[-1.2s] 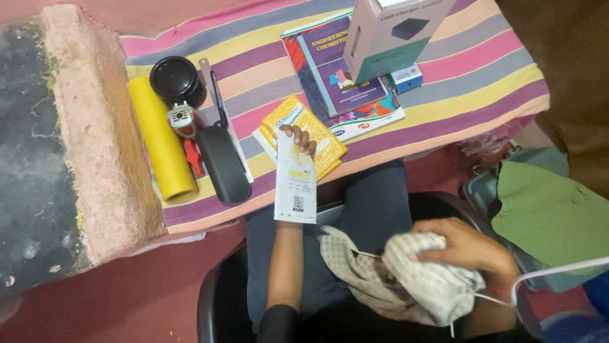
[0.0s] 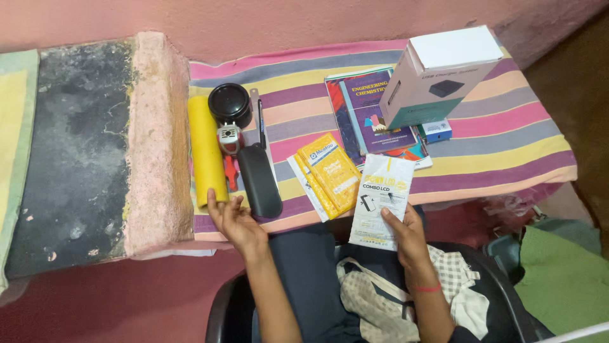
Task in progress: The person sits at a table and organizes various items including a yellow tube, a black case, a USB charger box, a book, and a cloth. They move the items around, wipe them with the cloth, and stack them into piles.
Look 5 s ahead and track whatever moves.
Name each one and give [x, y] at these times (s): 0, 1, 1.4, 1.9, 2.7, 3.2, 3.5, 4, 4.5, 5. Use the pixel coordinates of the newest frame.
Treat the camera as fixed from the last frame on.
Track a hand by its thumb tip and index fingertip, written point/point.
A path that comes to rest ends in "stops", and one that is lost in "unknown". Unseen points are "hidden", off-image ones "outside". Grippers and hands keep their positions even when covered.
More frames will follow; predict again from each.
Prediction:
white Combo LCD packet: [383, 202] [478, 223] [473, 174] [481, 158] [480, 170] [478, 166] [477, 171] [475, 168] stops
yellow tube: [207, 151] [517, 173] [477, 156] [467, 137] stops
black glasses case: [260, 182] [260, 182] [260, 182] [260, 182] [263, 175] [268, 180] [317, 145] [378, 116] stops
round black container: [230, 105] [230, 105] [230, 105] [230, 105] [230, 105] [230, 105] [230, 105] [230, 105] [240, 96] [366, 55]
left hand: [232, 199]/[211, 189] [421, 219]/[433, 195] [440, 200]/[438, 179] [413, 210]/[415, 199] [270, 180]/[242, 177] [282, 186]/[243, 175] [326, 154]/[301, 137] [334, 134]/[323, 118] [258, 97]/[228, 70] [373, 73]/[355, 42]
right hand: [384, 210]/[384, 196] [473, 208]/[466, 199] [478, 177]/[474, 169] [488, 161]/[486, 151] [489, 164]/[494, 149] [485, 167]/[487, 159] stops

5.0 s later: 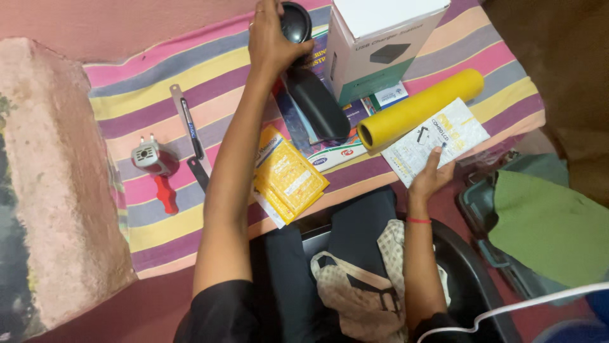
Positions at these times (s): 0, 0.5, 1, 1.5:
round black container: [293, 27] [318, 32] stops
white and red plug adapter: [152, 157] [152, 157] [220, 120] [343, 143]
left hand: [310, 46]/[279, 10] [232, 91]/[224, 64] [241, 122]/[206, 104] [361, 143]/[344, 119]

